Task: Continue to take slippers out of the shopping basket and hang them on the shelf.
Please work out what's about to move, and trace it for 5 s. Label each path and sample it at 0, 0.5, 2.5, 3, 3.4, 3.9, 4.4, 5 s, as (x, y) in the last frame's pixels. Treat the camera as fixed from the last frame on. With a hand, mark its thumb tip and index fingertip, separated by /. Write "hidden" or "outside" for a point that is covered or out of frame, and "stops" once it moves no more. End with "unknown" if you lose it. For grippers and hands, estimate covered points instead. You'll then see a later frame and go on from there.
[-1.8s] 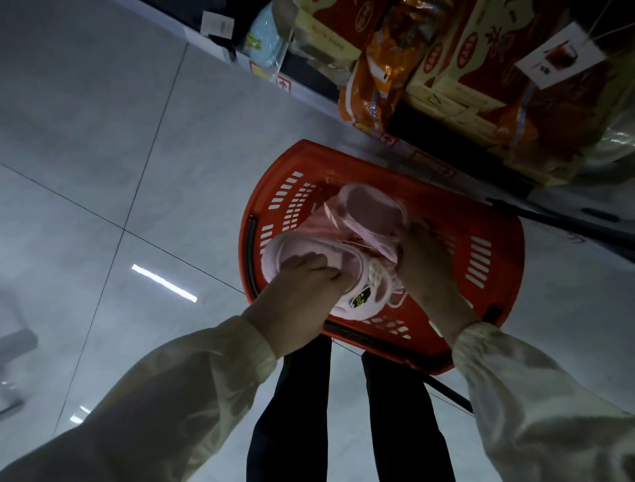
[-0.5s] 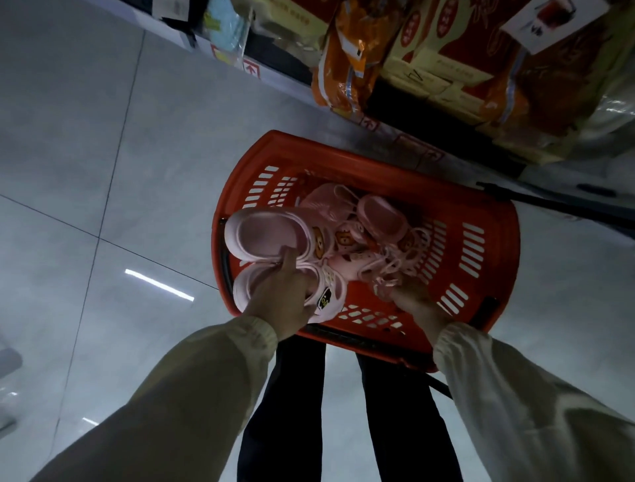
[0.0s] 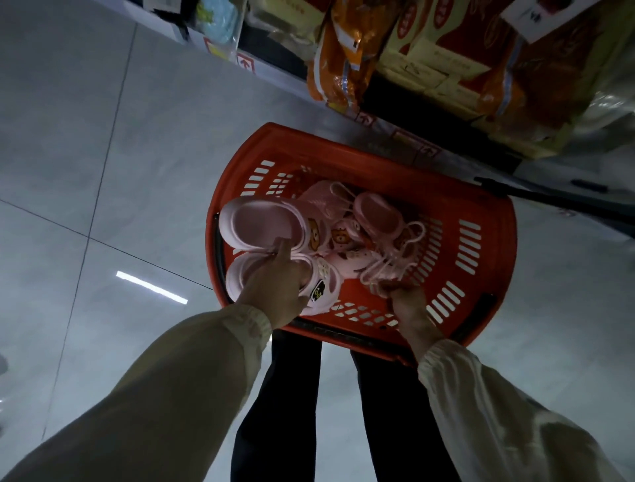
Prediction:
pink clog slippers with bear charm: (280, 254) (271, 284) hidden hidden hidden hidden hidden hidden
white plastic slipper hanger: (393, 262) (410, 281) hidden hidden hidden hidden hidden hidden
left hand: (305, 297)/(303, 284) (310, 338)/(303, 308) unknown
right hand: (382, 294)/(379, 289) (418, 340)/(395, 325) unknown

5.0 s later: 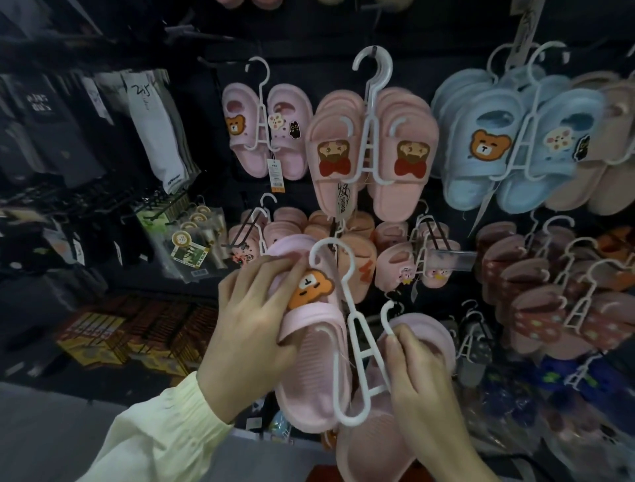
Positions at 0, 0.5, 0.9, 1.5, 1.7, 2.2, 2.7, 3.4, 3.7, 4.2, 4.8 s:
pink clog slippers with bear charm: (352, 363) (353, 358) (335, 362) (366, 376) (378, 390) (370, 427) (295, 400) (204, 276) (203, 255) (212, 219) (210, 165)
white plastic slipper hanger: (358, 340) (351, 306) (328, 316) (354, 363) (368, 392) (365, 454) (290, 401) (196, 277) (197, 256) (209, 219) (208, 160)
left hand: (298, 319)/(301, 260) (304, 369)/(320, 285) (341, 404)/(313, 301) (344, 472)/(333, 340) outside/(344, 368) outside/(339, 417) outside/(274, 375) (203, 351)/(198, 275) (197, 323)/(192, 252) (196, 277)/(192, 209) (197, 212)/(190, 151)
right hand: (389, 331)/(379, 358) (390, 307)/(382, 338) (363, 312)/(356, 343) (403, 306)/(382, 307) (418, 306)/(393, 301) (407, 302)/(386, 298) (309, 360)/(281, 352) (219, 281)/(198, 272) (227, 271)/(204, 253) (252, 266)/(234, 198) (234, 215)/(222, 153)

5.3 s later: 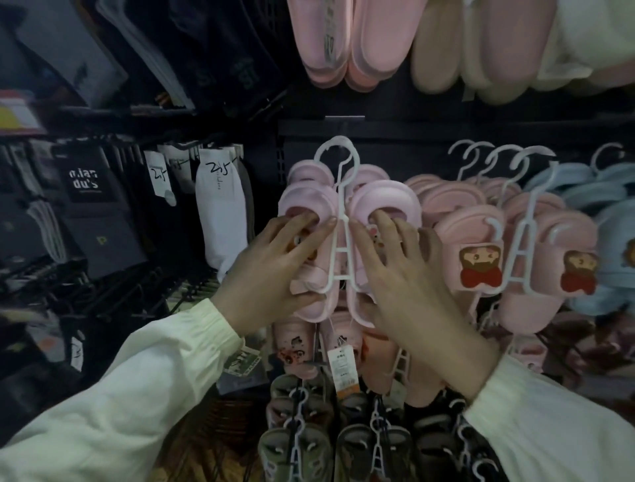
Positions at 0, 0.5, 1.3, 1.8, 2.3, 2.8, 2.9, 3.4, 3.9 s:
pink clog slippers with bear charm: (345, 248) (343, 230) (339, 217) (339, 219) (339, 219) (339, 219) (339, 219) hidden hidden
white plastic slipper hanger: (341, 231) (340, 213) (337, 204) (336, 201) (336, 201) hidden hidden hidden hidden
left hand: (320, 295)/(326, 219) (320, 266)/(329, 207) (327, 250)/(326, 201) (341, 295)/(337, 243) (407, 401)/(420, 341) outside/(479, 428) outside/(484, 441) outside outside
right hand: (370, 299)/(364, 225) (361, 264)/(359, 214) (353, 264)/(355, 217) (366, 318)/(362, 256) (403, 396)/(405, 357) outside/(464, 446) outside/(475, 462) outside outside

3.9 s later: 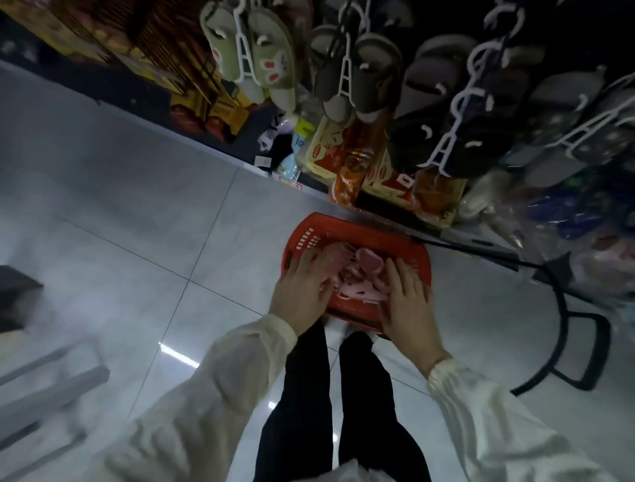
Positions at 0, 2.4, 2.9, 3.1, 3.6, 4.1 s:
pink clog slippers with bear charm and orange tag: hidden hidden hidden hidden (332, 224) (328, 194)
white plastic slipper hanger: hidden hidden (311, 276) (303, 271) (258, 253) hidden

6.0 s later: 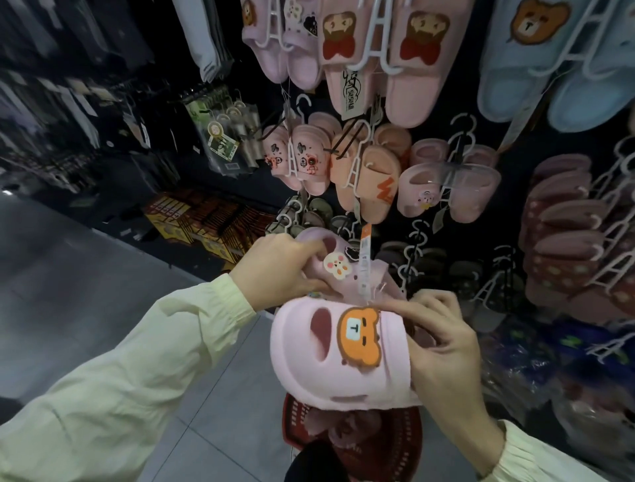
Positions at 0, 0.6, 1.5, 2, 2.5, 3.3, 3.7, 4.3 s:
pink clog slippers with bear charm and orange tag: (345, 323) (352, 326) (392, 320) (380, 300) (357, 296) (362, 291) (371, 300) (355, 309)
white plastic slipper hanger: hidden hidden (282, 274) (272, 382) (286, 374) (295, 367) (301, 368) (314, 385)
left hand: (333, 281)/(325, 253) (354, 291)/(341, 261) (287, 229)/(284, 226) (368, 317)/(354, 258) (346, 292)/(344, 245) (351, 288)/(338, 275) (359, 288)/(351, 267) (338, 287)/(333, 266)
right hand: (376, 328)/(371, 304) (361, 332)/(352, 313) (398, 314)/(390, 295) (385, 295)/(382, 272) (356, 291)/(374, 261) (322, 318)/(333, 307) (333, 315)/(337, 310) (348, 314)/(340, 307)

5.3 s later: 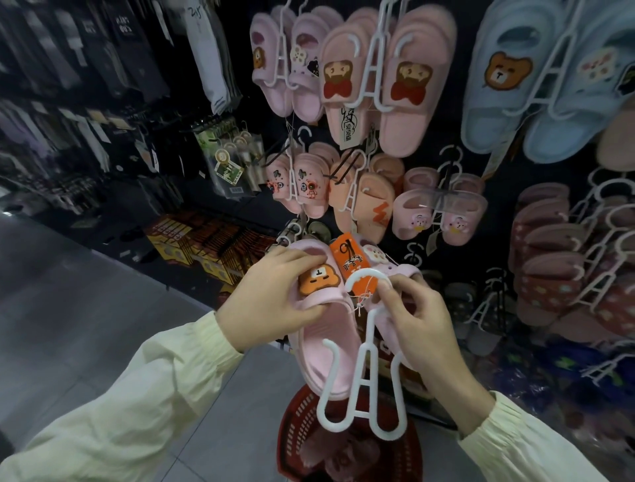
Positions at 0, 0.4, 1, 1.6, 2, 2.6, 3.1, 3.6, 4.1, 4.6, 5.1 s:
pink clog slippers with bear charm and orange tag: (355, 313) (349, 305) (349, 314) (294, 267) (252, 201) (244, 174) (237, 173) (231, 163) (235, 164) (223, 157) (221, 160)
white plastic slipper hanger: (367, 358) (373, 347) (375, 325) (319, 292) (266, 223) (248, 188) (248, 185) (230, 168) (232, 174) (226, 161) (222, 151)
left hand: (330, 305)/(327, 259) (317, 311)/(326, 247) (321, 351)/(351, 282) (317, 344)/(308, 267) (260, 280)/(262, 208) (229, 231)/(247, 180) (221, 225)/(239, 174) (215, 211)/(228, 164) (214, 217)/(230, 173) (217, 201)/(218, 152) (213, 192)/(211, 139)
right hand: (380, 279)/(369, 300) (392, 270)/(376, 276) (396, 246)/(379, 259) (331, 227)/(320, 236) (263, 160)/(264, 172) (265, 161)/(262, 143) (267, 152)/(272, 146) (238, 153)/(264, 140) (231, 164)/(256, 142) (218, 180)/(232, 148) (224, 208)/(227, 165)

